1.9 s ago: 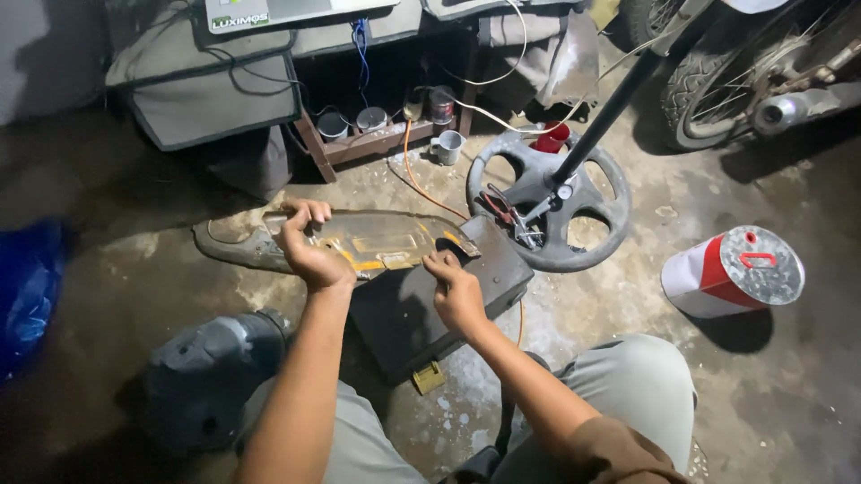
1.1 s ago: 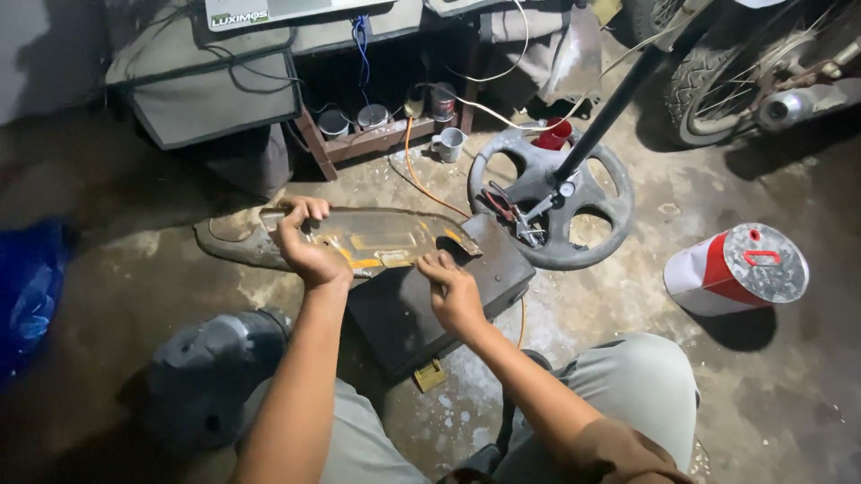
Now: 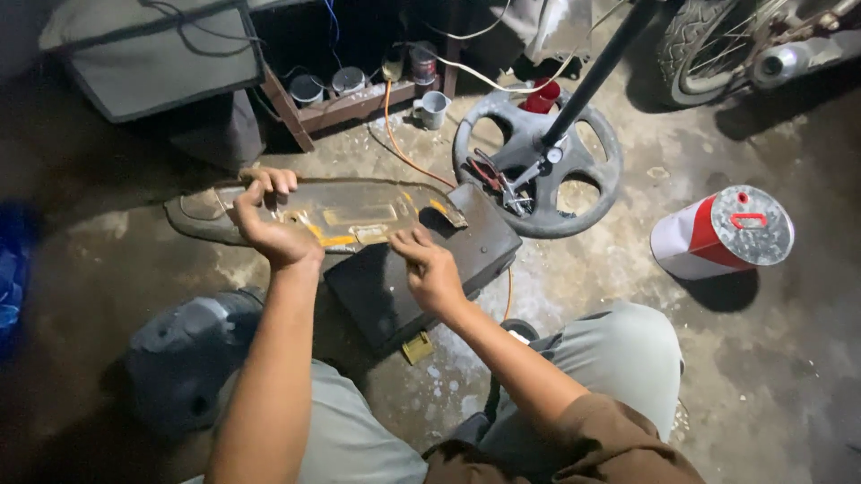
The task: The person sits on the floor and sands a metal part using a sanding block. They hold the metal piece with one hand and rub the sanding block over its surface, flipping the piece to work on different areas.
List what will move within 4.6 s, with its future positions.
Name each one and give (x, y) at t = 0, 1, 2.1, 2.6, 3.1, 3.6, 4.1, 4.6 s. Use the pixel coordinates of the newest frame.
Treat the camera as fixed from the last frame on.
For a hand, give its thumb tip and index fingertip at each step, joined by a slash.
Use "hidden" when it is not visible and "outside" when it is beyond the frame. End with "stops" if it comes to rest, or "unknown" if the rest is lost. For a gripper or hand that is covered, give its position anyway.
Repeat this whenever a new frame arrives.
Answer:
left hand: (259, 183)/(266, 198) (262, 196)/(266, 209) (263, 194)/(267, 210) (263, 193)/(267, 207) (273, 195)/(273, 210) (269, 193)/(269, 208) stops
right hand: (408, 255)/(388, 234) (425, 257)/(405, 235) (423, 257)/(408, 235) (422, 255)/(405, 233) (413, 258)/(396, 237) (411, 260)/(395, 237) (416, 259)/(400, 236) (419, 256)/(402, 235)

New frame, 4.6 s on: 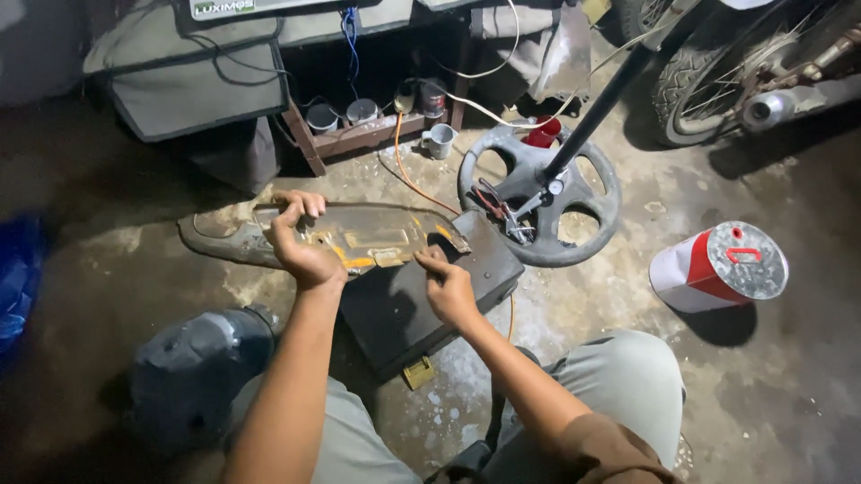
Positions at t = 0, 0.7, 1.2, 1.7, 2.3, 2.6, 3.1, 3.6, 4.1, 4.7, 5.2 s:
metal chain guard with orange patches: (363, 235) (362, 236) (359, 234) (361, 235) (361, 236) (364, 237) (358, 230) (349, 225) (360, 223) (375, 224) (378, 226)
brown sanding block: (426, 254) (419, 259) (420, 254) (424, 255) (416, 257) (419, 257) (462, 254) (452, 258) (453, 246) (393, 249) (396, 252)
left hand: (296, 205)/(296, 220) (296, 206)/(296, 221) (288, 209)/(290, 220) (292, 206)/(292, 219) (291, 206)/(290, 220) (295, 208)/(294, 222) (265, 198)/(287, 202) (238, 194)/(271, 166) (257, 193)/(291, 182) (318, 198)/(328, 198) (302, 205)/(322, 198)
right hand: (431, 272)/(416, 252) (422, 278)/(405, 255) (422, 274)/(408, 252) (423, 276)/(413, 261) (415, 274)/(402, 255) (418, 274)/(404, 255) (458, 262)/(458, 251) (461, 255)/(455, 243) (451, 249)/(448, 234) (396, 251)/(384, 235) (402, 264)/(387, 242)

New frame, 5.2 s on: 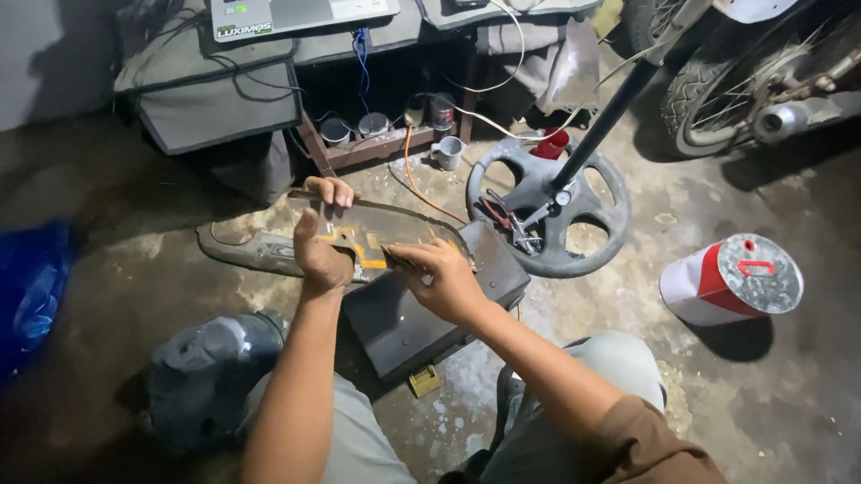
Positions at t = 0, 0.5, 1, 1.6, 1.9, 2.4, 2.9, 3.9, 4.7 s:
brown sanding block: (400, 258) (388, 256) (400, 250) (369, 268) (386, 266) (377, 261) (362, 255) (353, 265) (354, 267)
left hand: (309, 211)/(328, 205) (295, 204)/(329, 212) (312, 212)/(313, 214) (269, 195)/(294, 231) (266, 196)/(288, 231) (268, 197)/(291, 232) (272, 196)/(295, 231) (261, 195)/(296, 227) (264, 198)/(288, 230)
right hand: (406, 270)/(391, 248) (387, 259)/(371, 234) (407, 251)/(389, 223) (367, 277)/(350, 244) (381, 272)/(373, 239) (372, 268)/(363, 241) (375, 260)/(351, 234) (349, 276)/(328, 238) (351, 276)/(331, 242)

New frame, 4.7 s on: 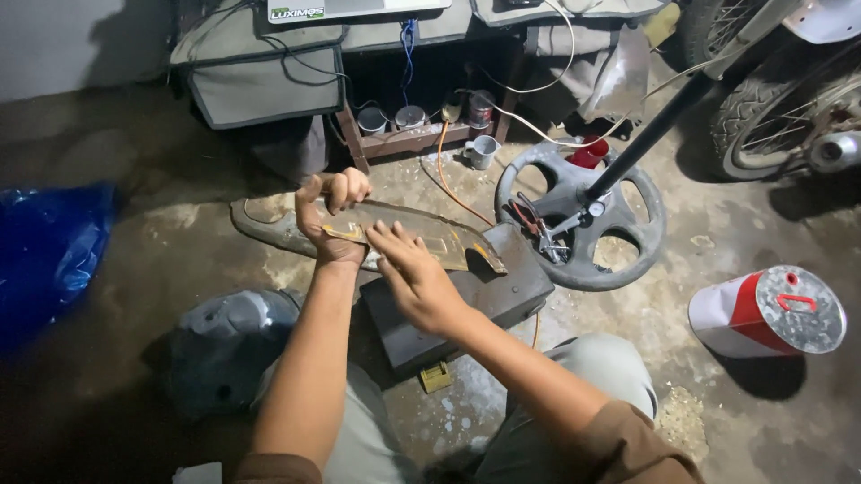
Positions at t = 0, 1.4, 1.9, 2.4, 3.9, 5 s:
brown sanding block: (386, 254) (397, 258) (392, 239) (392, 249) (451, 248) (444, 244)
right hand: (382, 262)/(366, 227) (394, 273)/(378, 239) (395, 266)/(373, 240) (394, 275)/(374, 246) (474, 221)/(461, 222) (441, 234)/(443, 225)

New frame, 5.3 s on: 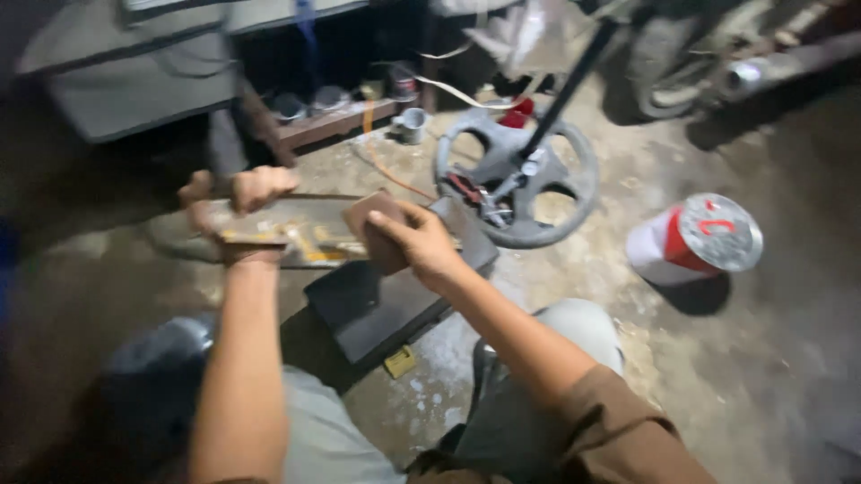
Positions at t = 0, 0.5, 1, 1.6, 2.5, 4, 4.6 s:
metal chain guard with orange patches: (327, 229) (327, 229) (329, 230) (327, 221) (328, 219) (341, 232) (352, 226)
brown sanding block: (378, 230) (377, 229) (378, 231) (364, 235) (345, 225) (337, 231) (341, 236)
left hand: (192, 179)/(234, 214) (201, 182)/(239, 218) (200, 182)/(242, 218) (213, 184)/(246, 200) (239, 172)/(257, 195) (255, 188)/(271, 209) (248, 183)/(271, 205)
right hand: (366, 218)/(370, 215) (383, 219)/(373, 210) (392, 224)/(379, 213) (367, 229)/(368, 224) (351, 223)/(334, 199) (345, 263)/(313, 219) (345, 272)/(318, 234)

